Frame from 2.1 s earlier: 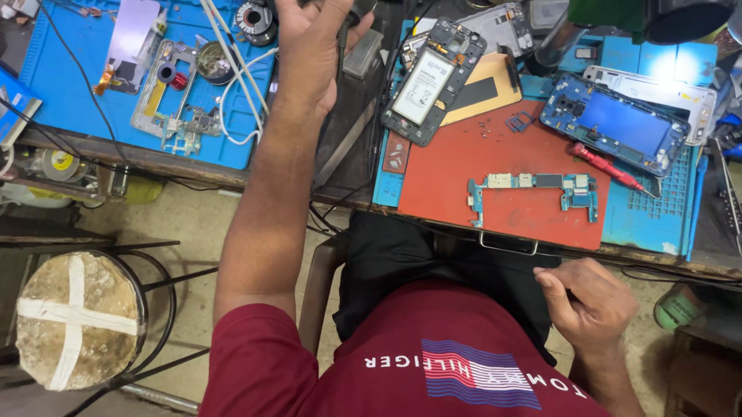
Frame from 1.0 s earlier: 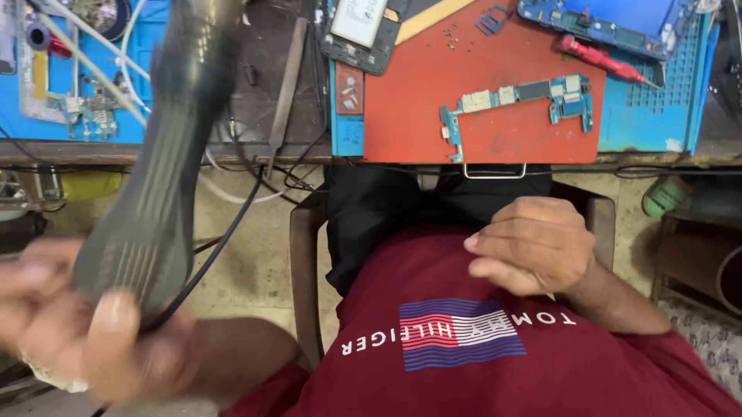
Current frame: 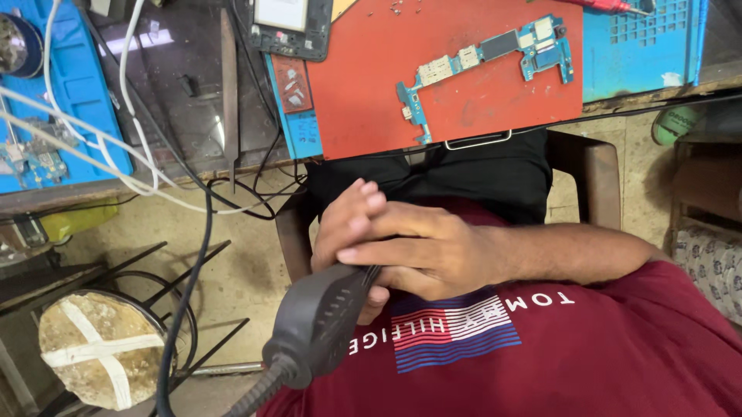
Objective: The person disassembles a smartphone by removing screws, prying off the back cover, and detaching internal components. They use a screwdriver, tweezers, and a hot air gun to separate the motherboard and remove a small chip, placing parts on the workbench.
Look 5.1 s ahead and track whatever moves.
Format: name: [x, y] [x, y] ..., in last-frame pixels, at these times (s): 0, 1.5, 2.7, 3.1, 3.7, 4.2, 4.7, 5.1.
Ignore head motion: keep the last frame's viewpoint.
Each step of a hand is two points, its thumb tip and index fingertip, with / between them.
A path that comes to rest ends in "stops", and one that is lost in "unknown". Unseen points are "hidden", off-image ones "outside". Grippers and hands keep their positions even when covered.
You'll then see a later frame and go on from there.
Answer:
black hot air gun: [330, 299] [193, 241] [189, 269] [314, 264] [344, 232] [316, 245] [324, 256] [343, 251]
metal tweezers: hidden hidden [467, 172] [507, 160] [573, 184] [552, 202] [550, 209] [539, 203]
blue phone motherboard: [482, 52] [482, 52] [442, 72] [443, 74] stops
small silver connector chip: [407, 112] [407, 112] [422, 160] [454, 159] [458, 159] stops
left hand: [393, 295]/[359, 218] [279, 259]/[215, 151] [308, 256]/[238, 175] [431, 264]/[391, 167] [438, 250]/[423, 153] [411, 264]/[384, 170] [403, 265]/[368, 183] [415, 265]/[380, 183]
right hand: [380, 281]/[360, 254] [707, 75]/[725, 66] [436, 170]/[449, 170] [463, 176]/[486, 163] [535, 171]/[548, 153] [502, 198]/[518, 186] [503, 196]/[516, 192] [502, 190]/[517, 192]

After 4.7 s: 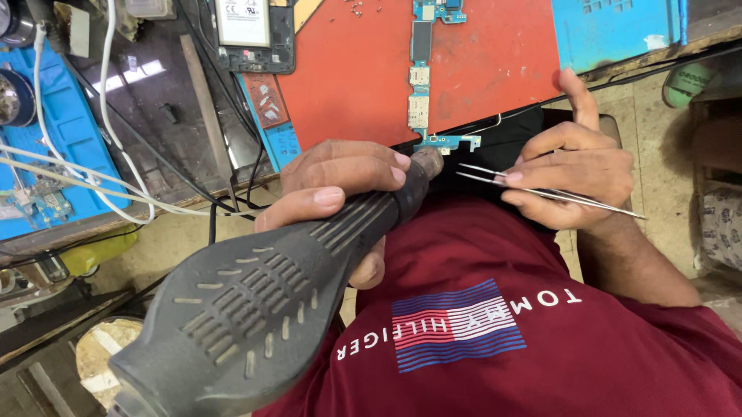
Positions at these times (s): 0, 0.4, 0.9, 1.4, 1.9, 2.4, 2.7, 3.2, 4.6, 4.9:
black hot air gun: [290, 272] [308, 265] [308, 268] [338, 279] [351, 282] [421, 274] [474, 307] [604, 237] [377, 306] [383, 296]
metal tweezers: [550, 192] [537, 187] [549, 189] [540, 192] [538, 192] [523, 245] [515, 248] hidden [558, 192] [544, 195]
white cables: [93, 183] [93, 183] [93, 183] [93, 183] [93, 183] [93, 183] [93, 183] [132, 290] [140, 178] [140, 178]
left hand: [382, 272]/[327, 189] [394, 271]/[338, 188] [402, 275]/[348, 190] [419, 274]/[364, 194] [438, 284]/[382, 202] [443, 255]/[413, 219] [371, 270]/[322, 241] [186, 272]/[123, 297] [420, 336]/[351, 294] [420, 322]/[355, 278]
right hand: [500, 184]/[512, 178] [499, 177]/[514, 177] [500, 179]/[521, 174] [501, 178]/[510, 182] [506, 183]/[513, 181] [484, 294]/[473, 244] [520, 332]/[481, 277] [649, 306]/[584, 253] [508, 176]/[522, 171] [493, 179]/[506, 178]

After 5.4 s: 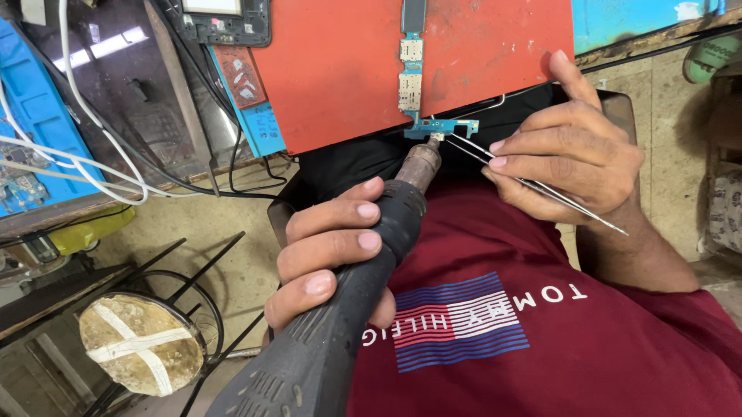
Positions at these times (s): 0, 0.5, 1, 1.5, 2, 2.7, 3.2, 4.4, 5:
left hand: [394, 318]/[321, 275] [394, 312]/[320, 270] [394, 311]/[319, 268] [402, 311]/[329, 263] [406, 308]/[332, 261] [402, 310]/[323, 263] [400, 310]/[324, 263] [403, 307]/[325, 258] [412, 303]/[338, 250]

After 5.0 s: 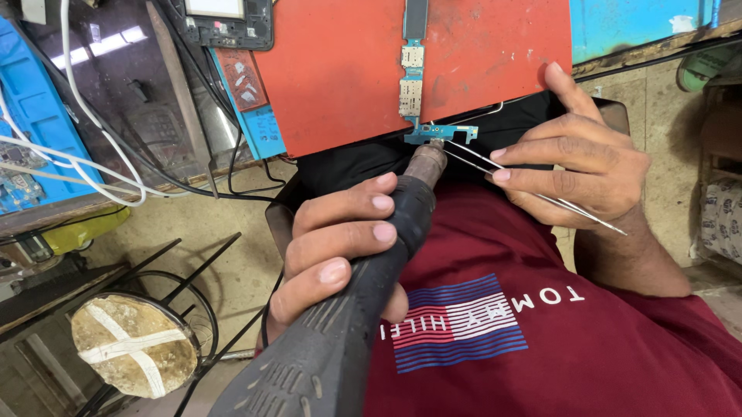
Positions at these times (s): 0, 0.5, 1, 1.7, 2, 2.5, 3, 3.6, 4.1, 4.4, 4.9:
black hot air gun: [362, 290] [362, 290] [346, 286] [343, 282] [342, 282] [343, 281] [342, 279] [340, 279] [345, 282] [350, 281] [363, 281]
left hand: [412, 312]/[340, 260] [414, 314]/[340, 262] [400, 313]/[320, 263] [398, 309]/[319, 258] [398, 308]/[321, 257] [396, 306]/[320, 257] [394, 305]/[319, 253] [396, 306]/[318, 254] [400, 309]/[325, 255] [407, 312]/[331, 255] [420, 310]/[348, 253]

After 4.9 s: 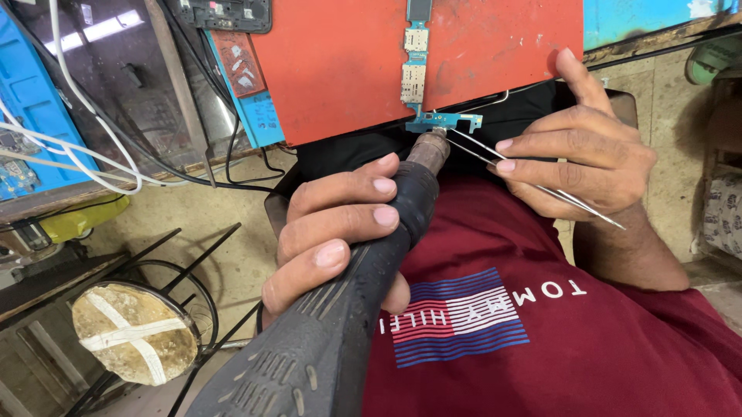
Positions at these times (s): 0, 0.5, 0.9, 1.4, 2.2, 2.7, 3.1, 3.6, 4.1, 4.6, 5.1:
black hot air gun: [356, 275] [361, 273] [353, 274] [340, 274] [339, 269] [336, 272] [349, 272] [358, 276] [343, 277] stops
left hand: [416, 305]/[340, 246] [422, 305]/[345, 245] [412, 305]/[332, 248] [397, 303]/[315, 248] [396, 301]/[317, 242] [395, 301]/[313, 246] [409, 305]/[331, 246] [415, 307]/[343, 248] [404, 307]/[322, 251] [398, 302]/[316, 250] [398, 300]/[315, 247]

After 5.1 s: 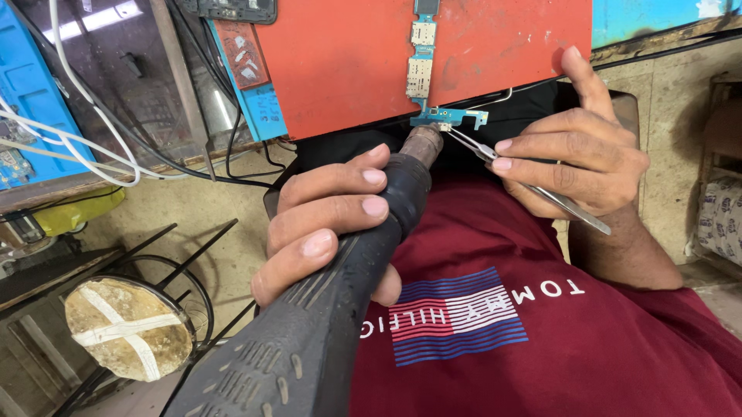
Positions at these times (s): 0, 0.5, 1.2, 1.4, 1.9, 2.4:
black hot air gun: [344, 266] [343, 266] [351, 266] [350, 266] [348, 269] [304, 289]
metal tweezers: [529, 180] [530, 180] [530, 180] [532, 180] [529, 179] [579, 145]
small silver connector chip: [445, 126] [445, 126] [446, 126] [447, 126] [445, 126] [516, 63]
left hand: [404, 295]/[322, 238] [406, 297]/[321, 240] [412, 296]/[334, 237] [411, 299]/[327, 238] [410, 297]/[328, 240] [359, 324]/[231, 293]
right hand: [491, 163]/[500, 169] [495, 159]/[501, 169] [494, 160]/[501, 169] [498, 160]/[501, 168] [495, 160]/[500, 172] [541, 132]/[546, 133]

